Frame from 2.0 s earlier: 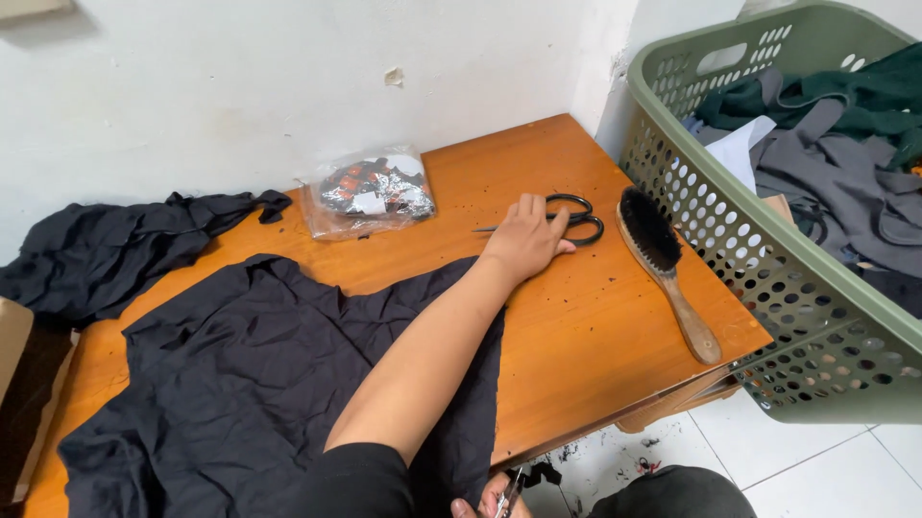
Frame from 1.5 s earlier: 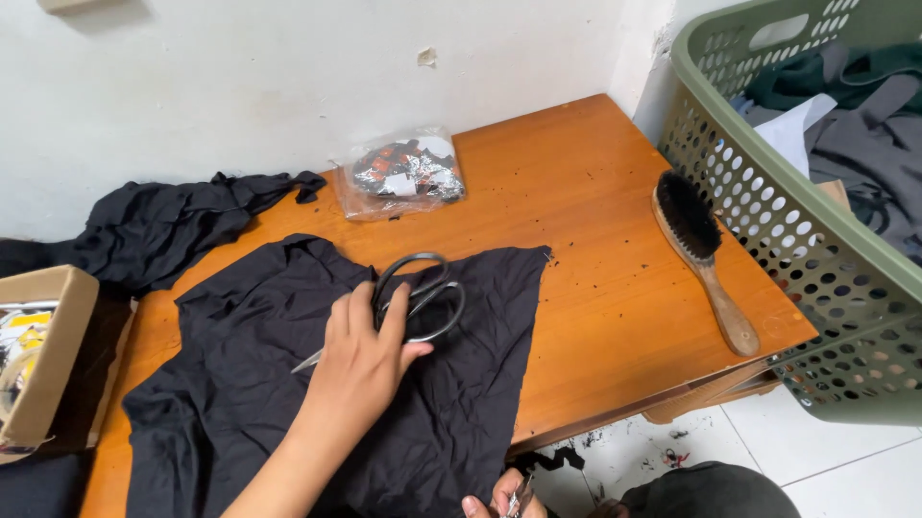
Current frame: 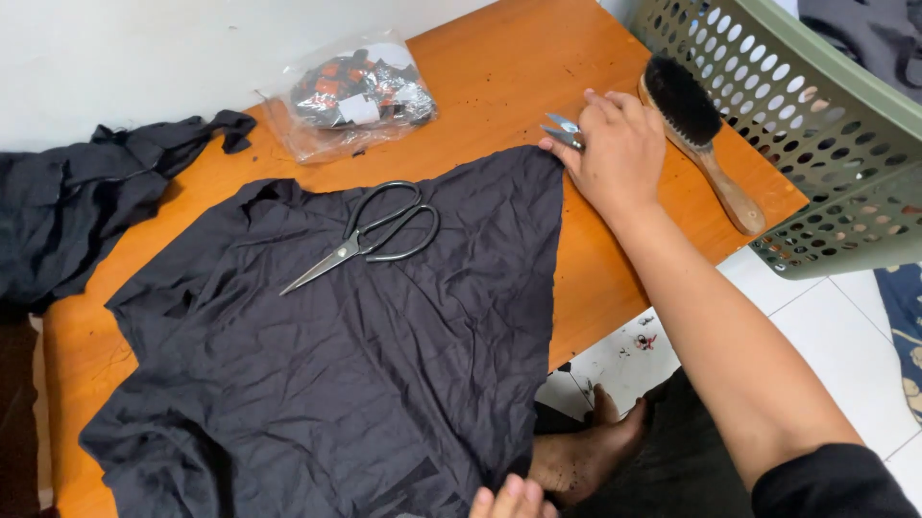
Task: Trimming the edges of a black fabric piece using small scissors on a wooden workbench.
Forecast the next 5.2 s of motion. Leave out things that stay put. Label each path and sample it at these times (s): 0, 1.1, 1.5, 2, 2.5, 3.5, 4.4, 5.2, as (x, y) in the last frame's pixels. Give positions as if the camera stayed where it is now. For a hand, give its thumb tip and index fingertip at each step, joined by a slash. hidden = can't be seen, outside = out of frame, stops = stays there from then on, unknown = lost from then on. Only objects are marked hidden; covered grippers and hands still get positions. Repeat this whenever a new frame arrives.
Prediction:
small metal thread snips: (566, 132) (584, 445) (588, 439) (590, 436) (587, 440) (584, 434) (586, 424) (586, 418)
large black fabric piece: (339, 353) (348, 349) (356, 348) (367, 336) (367, 336) (362, 338) stops
left hand: (556, 500)/(562, 492) (536, 481)/(518, 470) (570, 499)/(544, 490) (581, 513)/(554, 473) (584, 513)/(566, 489) outside/(567, 506) outside outside/(555, 508)
right hand: (545, 146)/(590, 126) (598, 431)/(565, 455) (604, 426)/(563, 402) (603, 422)/(564, 392) (599, 415)/(546, 404) (593, 412)/(545, 410) (595, 405)/(545, 392) (596, 395)/(545, 387)

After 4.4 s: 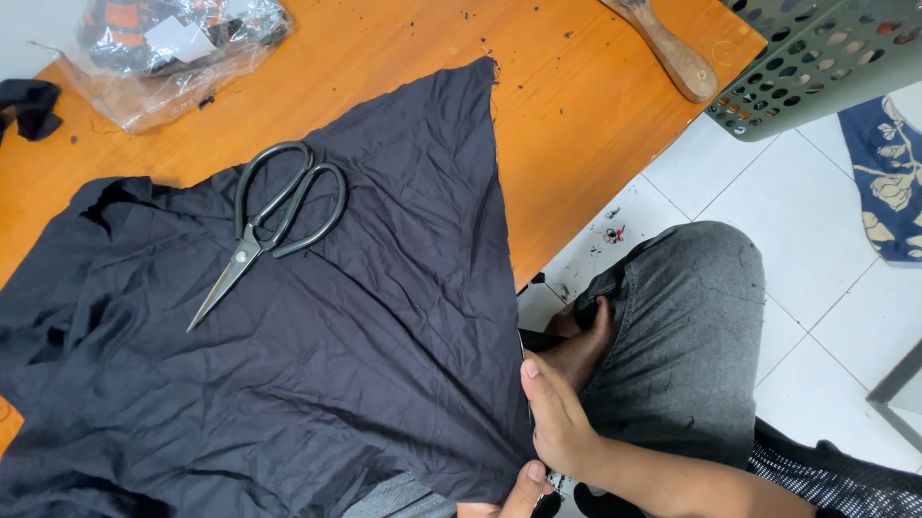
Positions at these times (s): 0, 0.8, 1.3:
left hand: (542, 462)/(536, 464) (541, 461)/(523, 446) (539, 465)/(531, 463)

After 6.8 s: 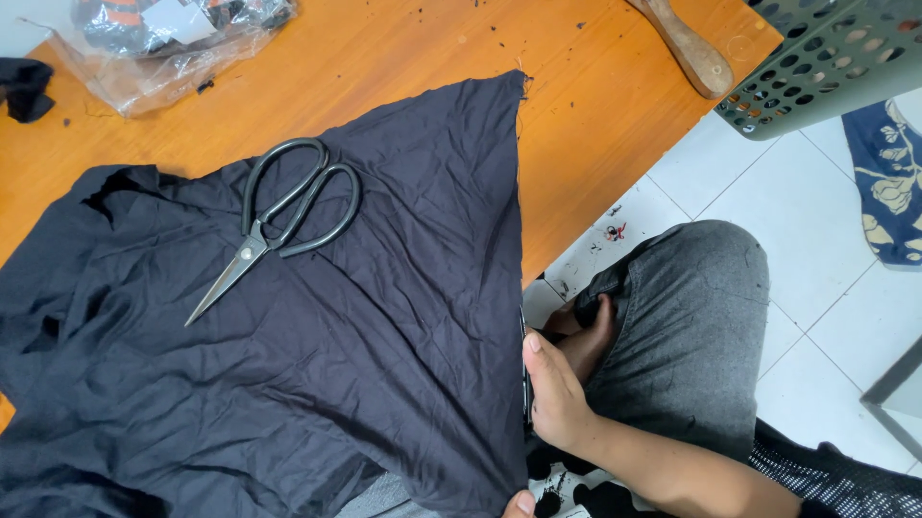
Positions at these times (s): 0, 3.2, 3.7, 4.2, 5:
small metal thread snips: (526, 370) (519, 370) (518, 372) (564, 329) (589, 313)
large black fabric piece: hidden hidden hidden (269, 340) (273, 363)
right hand: (533, 333)/(478, 335) (524, 333)/(470, 331) (536, 333)/(481, 331) (594, 307)/(554, 323) (526, 327)/(575, 331)

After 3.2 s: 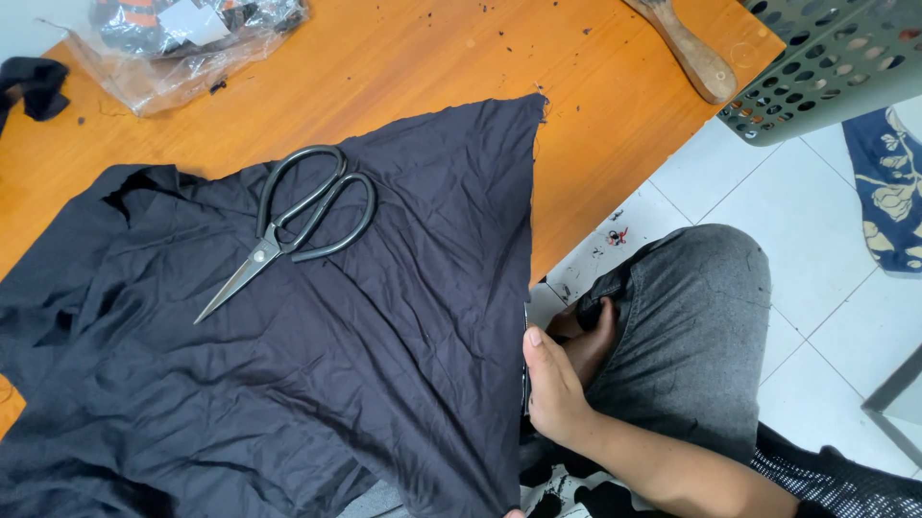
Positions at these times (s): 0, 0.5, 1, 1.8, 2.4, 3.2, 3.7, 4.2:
small metal thread snips: (526, 367) (525, 369) (570, 327) (596, 310) (653, 325) (558, 363) (540, 363) (533, 370)
large black fabric piece: hidden hidden (276, 337) (283, 358) (281, 347) (273, 333) (273, 326) (268, 335)
right hand: (531, 330)/(478, 328) (542, 330)/(488, 329) (599, 306)/(560, 322) (534, 324)/(581, 328) (590, 325)/(636, 335) (567, 354)/(546, 377) (553, 342)/(519, 379) (548, 344)/(495, 330)

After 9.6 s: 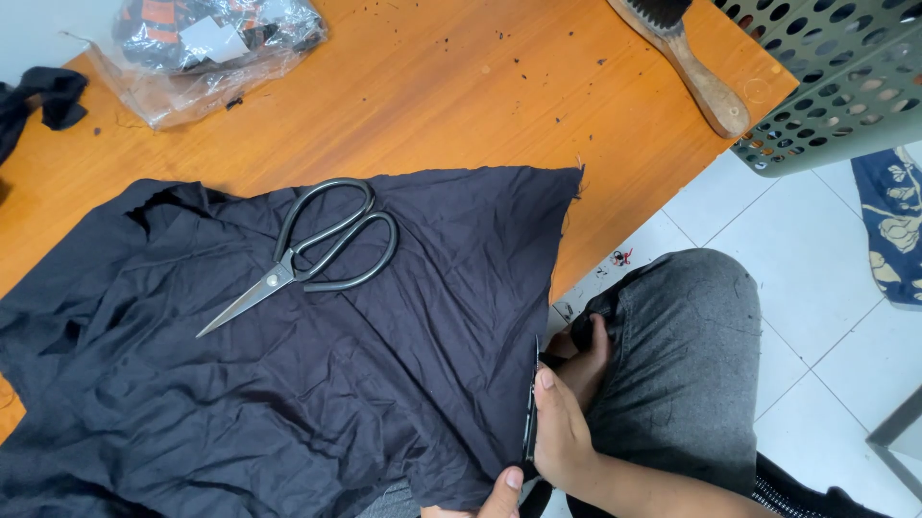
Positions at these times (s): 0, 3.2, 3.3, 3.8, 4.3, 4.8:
small metal thread snips: (532, 406) (546, 391) (571, 386) (599, 335) (651, 336) (659, 352)
right hand: (544, 369)/(496, 372) (564, 363)/(537, 392) (587, 360)/(549, 366) (549, 332)/(571, 336) (595, 325)/(603, 335) (667, 324)/(641, 342)

